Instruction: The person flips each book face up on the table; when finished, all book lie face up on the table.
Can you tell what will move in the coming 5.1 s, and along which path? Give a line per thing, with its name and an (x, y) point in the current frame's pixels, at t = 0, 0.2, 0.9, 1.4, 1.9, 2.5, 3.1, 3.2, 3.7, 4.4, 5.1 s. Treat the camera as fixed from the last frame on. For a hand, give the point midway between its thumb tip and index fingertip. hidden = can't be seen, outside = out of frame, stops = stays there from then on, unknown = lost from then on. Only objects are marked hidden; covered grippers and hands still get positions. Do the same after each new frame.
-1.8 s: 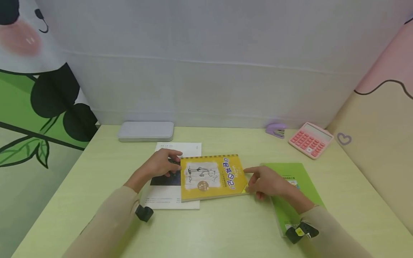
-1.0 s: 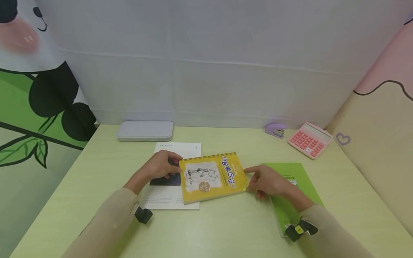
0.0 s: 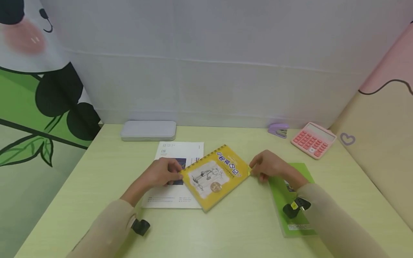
yellow cartoon book: (216, 176) (217, 176) (219, 177) (222, 177) (225, 176) (228, 174) (229, 173) stops
left hand: (177, 174) (177, 177) (184, 183) (191, 186) (196, 185) (201, 185) (202, 185) (202, 185) (203, 184) stops
right hand: (245, 171) (244, 169) (244, 161) (244, 158) (242, 156) (241, 156) (241, 156) (241, 155) stops

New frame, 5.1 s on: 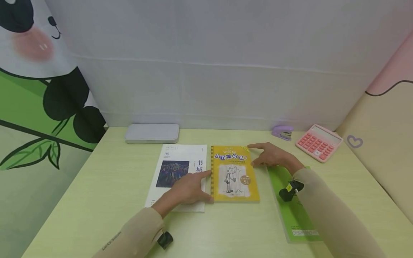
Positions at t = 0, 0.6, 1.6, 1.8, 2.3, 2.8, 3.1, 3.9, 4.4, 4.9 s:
green storybook: (296, 203) (296, 203) (296, 203) (296, 203) (296, 203) (307, 203) (306, 204) (301, 207) (299, 209) (299, 210)
left hand: (207, 185) (208, 185) (215, 187) (219, 195) (230, 209) (233, 212) (237, 212) (252, 211) (257, 209) (258, 208)
right hand: (244, 155) (244, 155) (276, 153) (288, 159) (299, 170) (299, 171) (302, 175) (311, 184) (316, 189) (320, 193)

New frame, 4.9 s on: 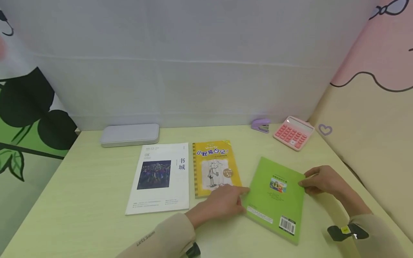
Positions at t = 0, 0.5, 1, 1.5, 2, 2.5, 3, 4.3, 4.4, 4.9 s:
green storybook: (276, 197) (276, 198) (276, 198) (277, 198) (279, 199) (278, 200) (278, 197) (278, 190) (278, 188) (279, 181)
left hand: (242, 200) (241, 201) (241, 202) (241, 202) (240, 203) (241, 205) (242, 207) (240, 210) (240, 208) (240, 202)
right hand: (297, 180) (297, 180) (298, 178) (299, 172) (300, 177) (303, 178) (304, 175) (305, 169) (306, 169) (306, 164)

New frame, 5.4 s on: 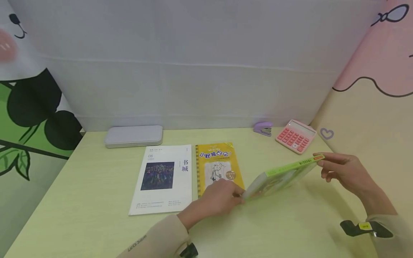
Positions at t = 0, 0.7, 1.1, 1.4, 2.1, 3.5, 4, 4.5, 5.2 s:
green storybook: (281, 177) (277, 170) (273, 169) (270, 167) (263, 169) (247, 169) (245, 171) stops
left hand: (239, 200) (234, 190) (231, 182) (228, 173) (223, 169) (209, 170) (208, 171) (207, 174) (206, 175)
right hand: (310, 161) (306, 154) (303, 152) (301, 153) (293, 153) (274, 154) (271, 157) (268, 159) (267, 162)

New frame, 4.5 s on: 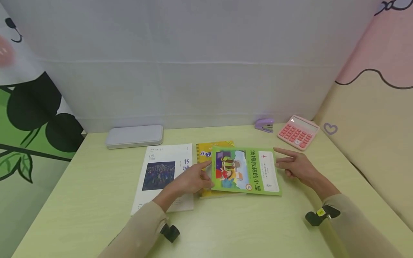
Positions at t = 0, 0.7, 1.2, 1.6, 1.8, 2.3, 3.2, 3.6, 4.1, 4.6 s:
left hand: (207, 172) (207, 174) (207, 174) (206, 167) (204, 157) (207, 151) (208, 154) (206, 158) (206, 162) (207, 167)
right hand: (270, 156) (268, 159) (267, 162) (271, 171) (271, 176) (271, 182) (272, 180) (275, 175) (277, 171) (278, 168)

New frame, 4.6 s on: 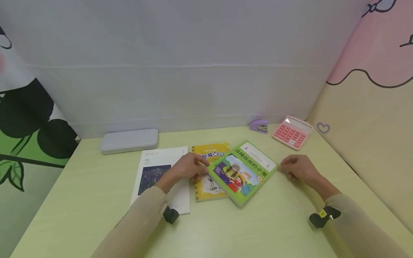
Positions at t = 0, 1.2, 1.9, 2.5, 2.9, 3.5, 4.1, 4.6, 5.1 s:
green storybook: (243, 172) (246, 171) (249, 170) (252, 169) (253, 169) (256, 169) (258, 167) stops
left hand: (203, 169) (211, 175) (219, 175) (223, 176) (225, 176) (228, 176) (231, 175) (234, 176) (238, 178)

